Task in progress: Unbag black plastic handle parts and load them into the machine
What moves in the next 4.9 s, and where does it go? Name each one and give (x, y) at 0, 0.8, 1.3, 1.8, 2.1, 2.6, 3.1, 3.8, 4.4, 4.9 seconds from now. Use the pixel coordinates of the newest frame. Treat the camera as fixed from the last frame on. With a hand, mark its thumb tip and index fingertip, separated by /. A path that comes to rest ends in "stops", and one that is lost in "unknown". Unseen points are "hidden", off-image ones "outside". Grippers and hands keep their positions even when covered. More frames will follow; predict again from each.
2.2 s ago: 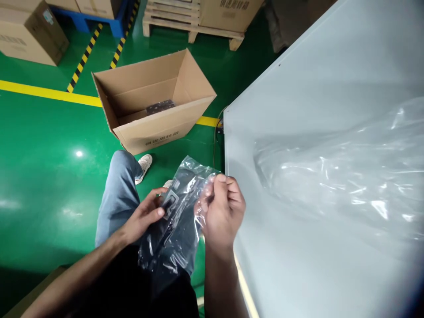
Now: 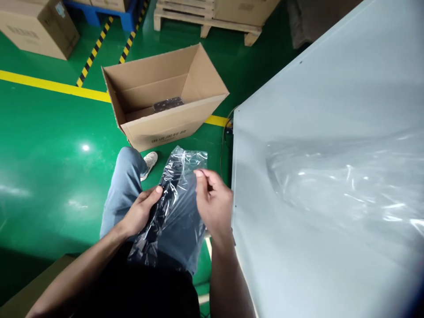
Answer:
black plastic handle part: (161, 205) (186, 206) (184, 214) (187, 218) (186, 217) (188, 214) (180, 209) (174, 210) (164, 211) (153, 176)
small clear plastic bag: (174, 205) (197, 204) (194, 212) (195, 214) (192, 216) (193, 214) (190, 212) (183, 222) (174, 219) (164, 172)
left hand: (163, 182)/(171, 196) (187, 208)/(191, 183) (185, 188)/(189, 191) (184, 187)/(183, 190) (181, 184)/(181, 188) (189, 208)/(192, 189) (182, 195)/(179, 181) (176, 204)/(174, 184) (165, 198)/(164, 180) (151, 166)/(138, 158)
right hand: (196, 173)/(190, 172) (210, 190)/(201, 195) (211, 201)/(207, 210) (210, 205)/(207, 217) (218, 205)/(216, 219) (222, 201)/(214, 206) (252, 195)/(245, 195) (236, 186)/(233, 188) (247, 192)/(237, 194) (185, 195)/(189, 187)

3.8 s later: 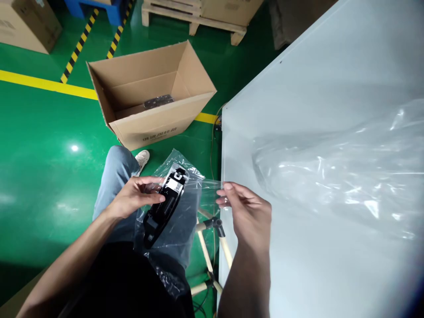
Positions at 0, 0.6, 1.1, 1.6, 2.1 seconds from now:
black plastic handle part: (164, 206) (155, 207) (144, 174) (127, 169) (133, 168)
small clear plastic bag: (174, 216) (165, 214) (155, 169) (147, 167) (140, 163)
left hand: (166, 199)/(165, 180) (155, 194)/(155, 177) (141, 164)/(128, 156) (118, 154)/(108, 151) (128, 155)/(113, 157)
right hand: (223, 180)/(220, 181) (232, 185)/(225, 187) (176, 191)/(180, 182) (210, 186)/(212, 182) (145, 206)/(139, 210)

